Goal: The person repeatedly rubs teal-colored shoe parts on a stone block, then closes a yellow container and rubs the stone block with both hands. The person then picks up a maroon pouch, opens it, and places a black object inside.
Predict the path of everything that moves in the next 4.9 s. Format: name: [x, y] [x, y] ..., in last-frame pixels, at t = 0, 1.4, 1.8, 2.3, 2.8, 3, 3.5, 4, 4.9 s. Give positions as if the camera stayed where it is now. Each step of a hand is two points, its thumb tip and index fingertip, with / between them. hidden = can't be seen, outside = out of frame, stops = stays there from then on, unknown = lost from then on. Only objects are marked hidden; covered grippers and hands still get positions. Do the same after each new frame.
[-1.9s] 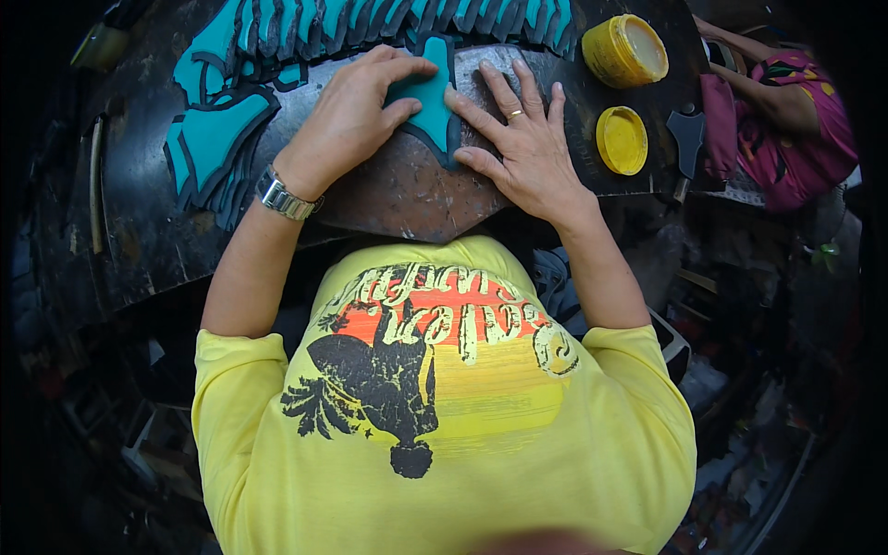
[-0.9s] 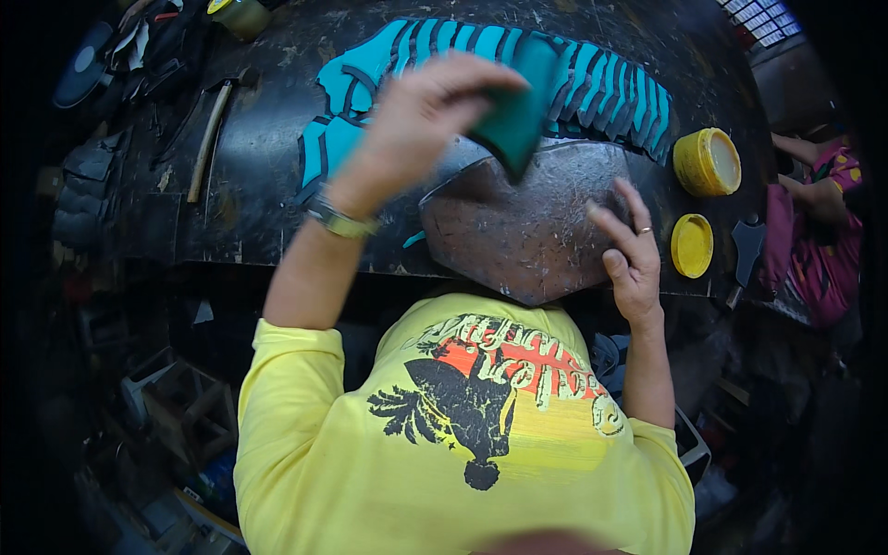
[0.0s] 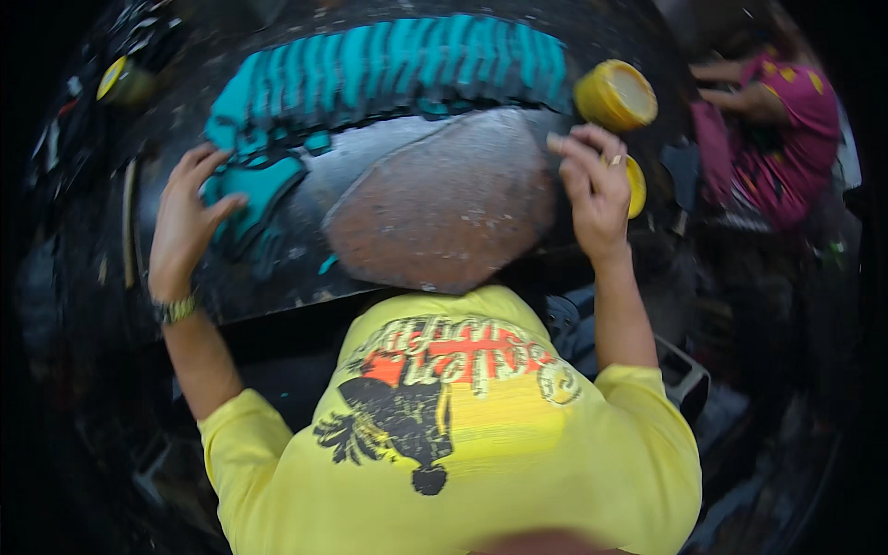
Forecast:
teal shoe part: [257, 189] [447, 169] [447, 161] [417, 138] [228, 99] [220, 110] stops
teal shoe part: hidden [232, 193] [232, 193] [232, 193] [232, 193] [232, 193] [232, 193] [230, 198] [434, 175]
left hand: [232, 197]/[222, 153] [429, 170]/[440, 136] [430, 168]/[438, 136] [391, 130]/[407, 105] [217, 91]/[223, 73] [215, 102]/[209, 77] [236, 201]/[223, 167] [225, 211]/[207, 187] [430, 173]/[438, 147]
right hand: [559, 167]/[558, 143] [471, 218]/[461, 171] [469, 242]/[455, 196] [480, 252]/[469, 197] [475, 209]/[478, 159] [475, 208]/[479, 161] [595, 129]/[589, 106] [649, 76]/[660, 70] [459, 228]/[449, 181]

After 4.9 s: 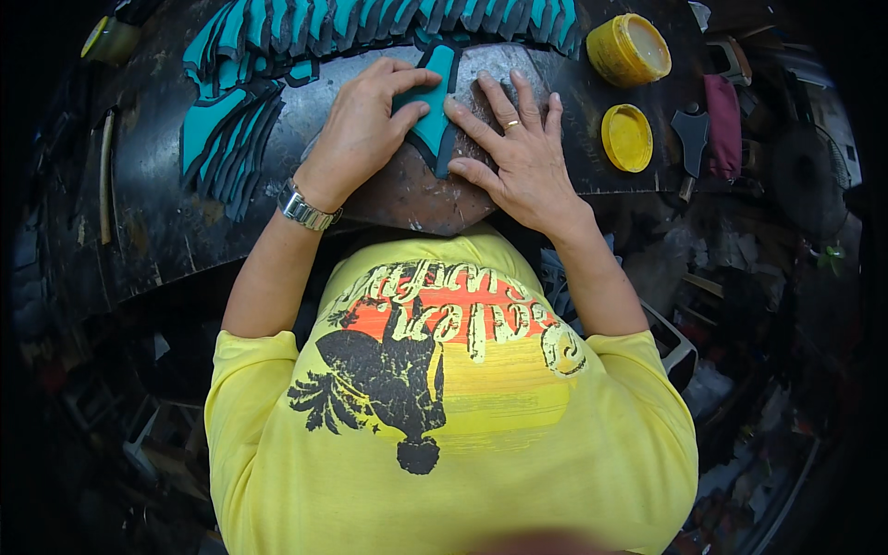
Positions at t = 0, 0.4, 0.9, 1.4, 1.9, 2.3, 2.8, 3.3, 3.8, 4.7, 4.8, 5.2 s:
teal shoe part: [429, 105] [427, 104] [423, 82] [182, 56] stops
teal shoe part: [207, 123] [207, 123] [207, 123] [207, 123] [207, 123] [207, 123] [197, 126] [421, 91] [424, 97] [495, 10] [538, 1] [559, 11]
left hand: [424, 105]/[434, 78] [423, 105]/[435, 77] [406, 85]/[428, 56] [166, 44]/[185, 27] [188, 71]/[179, 57] [223, 130]/[193, 93] [205, 132]/[184, 109] [408, 102]/[424, 70] [415, 108]/[427, 72] [454, 11]/outside outside outside
right hand: [453, 166]/[445, 116] [459, 180]/[446, 135] [477, 194]/[468, 155] [479, 142]/[495, 91] [476, 144]/[490, 94] [562, 91]/[561, 65] [660, 33]/[668, 33] [579, 111]/[581, 109] [452, 157]/[444, 101] [513, 151]/[521, 106] [521, 126]/[541, 87] [520, 128]/[545, 87]

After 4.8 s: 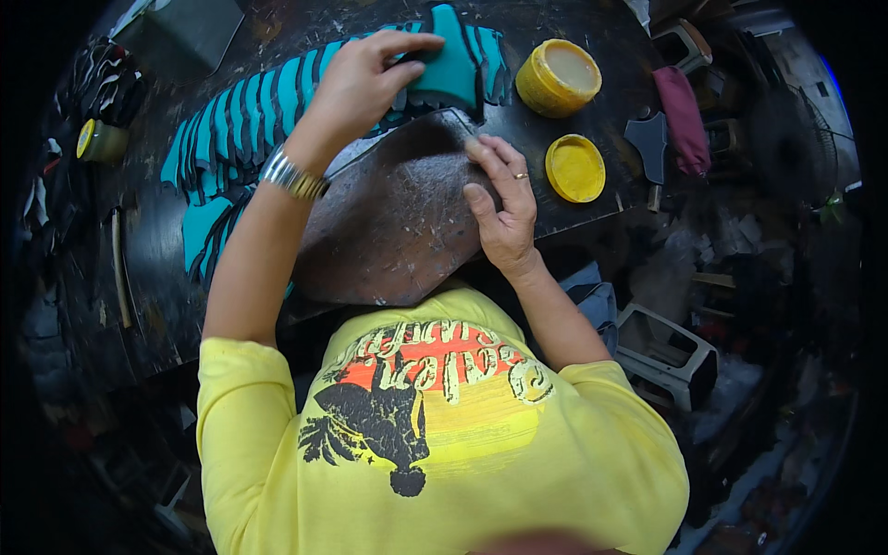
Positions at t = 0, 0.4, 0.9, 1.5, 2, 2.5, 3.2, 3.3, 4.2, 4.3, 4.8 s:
teal shoe part: [447, 64] [485, 59] [486, 57] [486, 57] [486, 57] [486, 57] [486, 57] [486, 57] [486, 57] [486, 57] hidden
teal shoe part: [203, 226] [203, 226] [207, 222] [212, 217] [210, 231] [332, 189] [362, 176] [362, 176] [429, 55] [456, 44] [470, 52]
left hand: [418, 66]/[436, 44] [472, 46]/[480, 26] [216, 195]/[204, 175] [207, 227]/[193, 201] [209, 234]/[188, 216] [321, 192]/[330, 167] [358, 189]/[364, 152] [359, 188]/[365, 152] [412, 47]/[433, 24] [444, 38]/[463, 19] [431, 55]/[446, 31]
right hand: [459, 190]/[469, 147] [456, 192]/[472, 148] [580, 72]/[597, 67] [555, 147]/[565, 129] [449, 208]/[437, 173] [436, 209]/[422, 173] [402, 248]/[380, 202] [408, 270]/[384, 227] [452, 201]/[462, 156] [450, 206]/[461, 161] [585, 101]/[583, 89]

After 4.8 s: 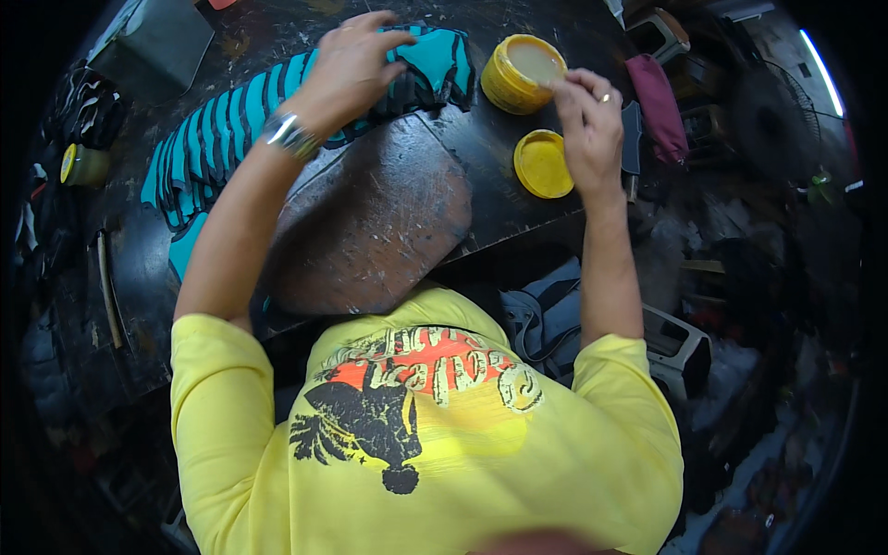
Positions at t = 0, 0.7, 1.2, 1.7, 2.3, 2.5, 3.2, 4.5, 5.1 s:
teal shoe part: [186, 247] [186, 247] [190, 250] [190, 274] [343, 187] [345, 184] [345, 180] [414, 54] [414, 54]
left hand: [395, 61]/[408, 36] [201, 266]/[179, 243] [203, 250]/[183, 229] [192, 257]/[176, 251] [333, 194]/[341, 156] [335, 190]/[343, 153] [334, 190]/[344, 154] [224, 153]/[216, 126] [211, 253]/[191, 231]
right hand: [549, 96]/[548, 83] [554, 102]/[559, 75] [418, 208]/[409, 178] [421, 211]/[412, 177] [399, 219]/[384, 187] [380, 222]/[366, 179] [390, 242]/[365, 201] [551, 66]/[561, 58] [536, 118]/[551, 91]

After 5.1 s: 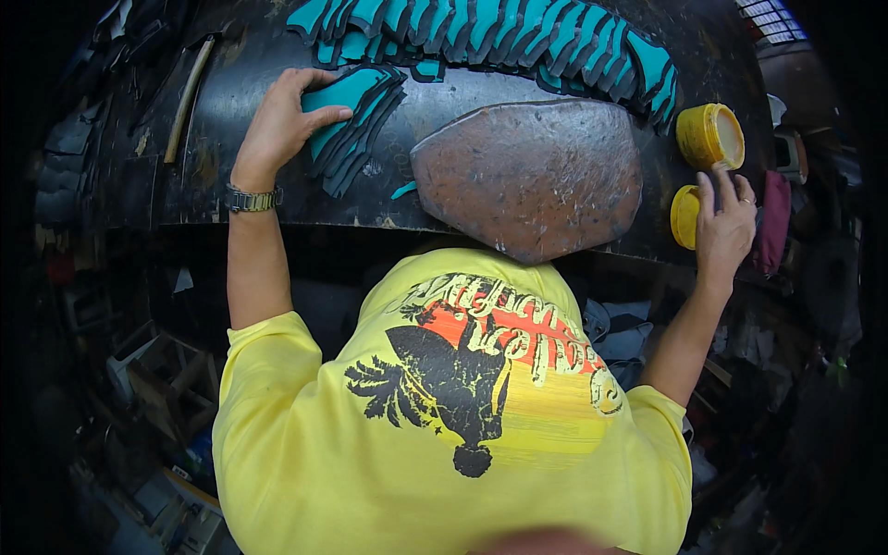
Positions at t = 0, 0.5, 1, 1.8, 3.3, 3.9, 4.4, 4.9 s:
teal shoe part: [337, 99] [499, 118] [526, 131] [530, 124] [634, 49] [634, 49] hidden hidden
teal shoe part: hidden [333, 102] [333, 102] [333, 102] [339, 98] [350, 98] [532, 124] [526, 115]
left hand: [344, 110]/[329, 78] [485, 98]/[507, 88] [520, 115]/[541, 93] [521, 118]/[540, 93] [339, 100]/[329, 68] [344, 71]/[338, 63] [523, 100]/[538, 85] [514, 116]/[532, 87]
right hand: [704, 178]/[722, 165] [609, 184]/[589, 147] [514, 202]/[537, 138] [511, 230]/[507, 180] [718, 170]/[732, 165] [621, 195]/[621, 166] [544, 189]/[539, 154] [511, 218]/[509, 165]

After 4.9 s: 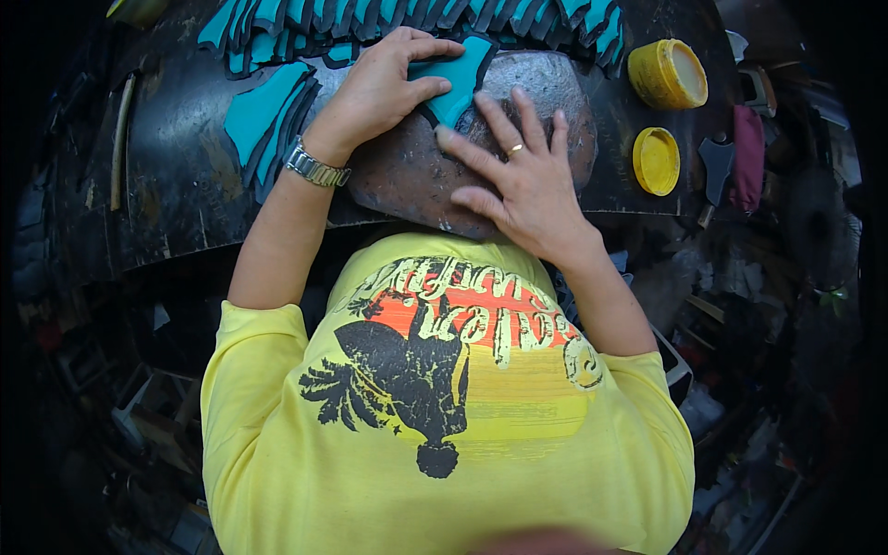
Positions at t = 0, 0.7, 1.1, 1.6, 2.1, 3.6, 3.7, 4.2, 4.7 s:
teal shoe part: [451, 79] [519, 17] outside outside stops
teal shoe part: [257, 114] [257, 114] [257, 114] [257, 114] [261, 110] [444, 73] [443, 74] [445, 73] [461, 32]
left hand: [443, 83]/[458, 48] [474, 13]/outside outside [276, 60]/[268, 28] [257, 127]/[239, 85] [428, 93]/[446, 58] [430, 94]/[444, 59] [431, 93]/[445, 58] [428, 44]/[453, 18]
right hand: [455, 192]/[444, 136] [534, 174]/[523, 141] [667, 134]/[664, 115] [704, 80]/[708, 74] [636, 121]/[647, 108] [475, 135]/[467, 87] [461, 134]/[463, 79] [466, 163]/[458, 115] [494, 182]/[483, 137]

